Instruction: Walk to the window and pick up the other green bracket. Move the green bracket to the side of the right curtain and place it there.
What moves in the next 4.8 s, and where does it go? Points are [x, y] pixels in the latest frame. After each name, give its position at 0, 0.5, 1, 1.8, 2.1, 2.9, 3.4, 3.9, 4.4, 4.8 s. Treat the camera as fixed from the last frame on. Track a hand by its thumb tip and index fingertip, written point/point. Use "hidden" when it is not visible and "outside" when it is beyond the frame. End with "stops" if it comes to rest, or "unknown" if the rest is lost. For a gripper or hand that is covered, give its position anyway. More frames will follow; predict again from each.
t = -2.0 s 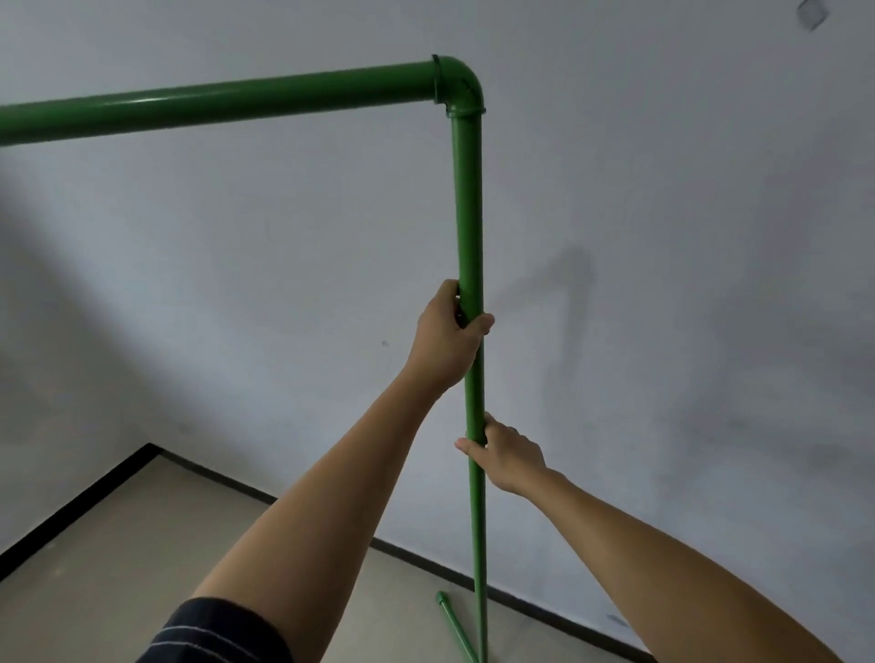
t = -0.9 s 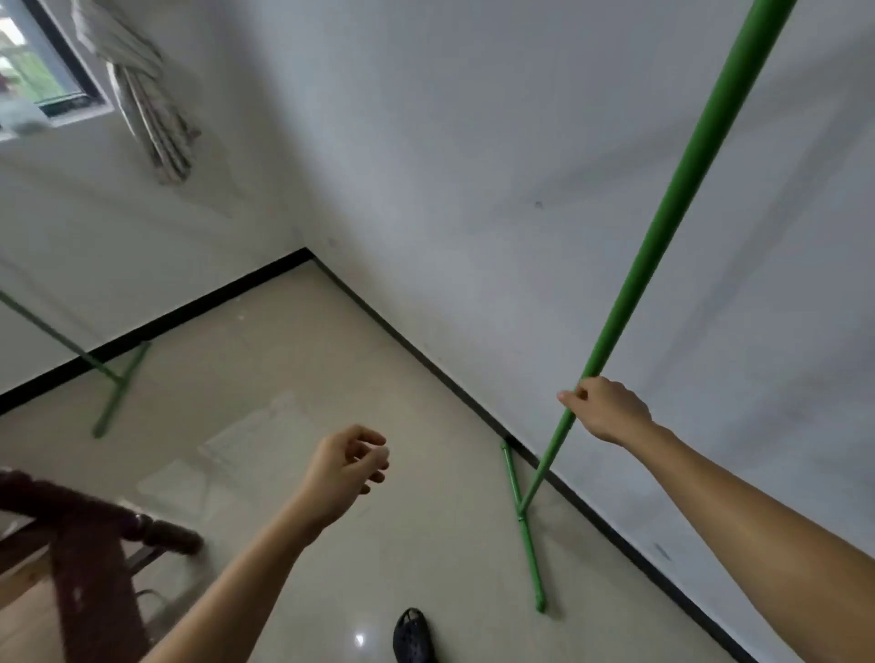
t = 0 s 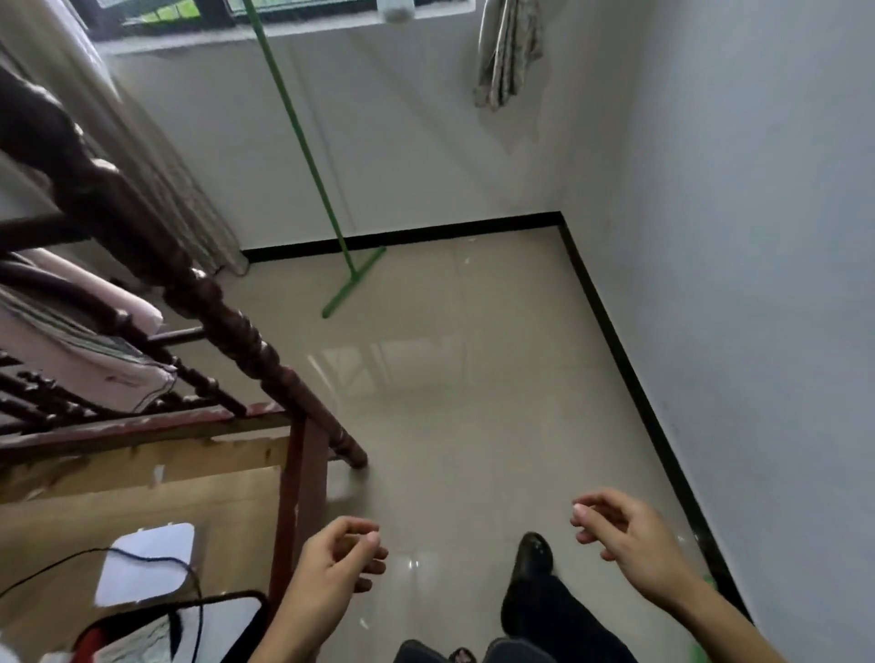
green pipe rack: [304, 144] [304, 144] [304, 144] [304, 144] [304, 144] outside outside outside outside outside
left hand: [376, 536]/[379, 538] [382, 294]/[380, 298] [312, 192]/[314, 194] [221, 50]/[223, 51] [211, 1]/[214, 3] outside outside outside outside outside
right hand: [575, 513]/[571, 514] [500, 254]/[500, 252] [401, 164]/[400, 162] [283, 69]/[284, 63] [258, 58]/[265, 53] [318, 44]/[322, 58] [380, 33]/[377, 37] [420, 4]/[422, 14] [492, 16]/[492, 12] [527, 12]/[536, 6]

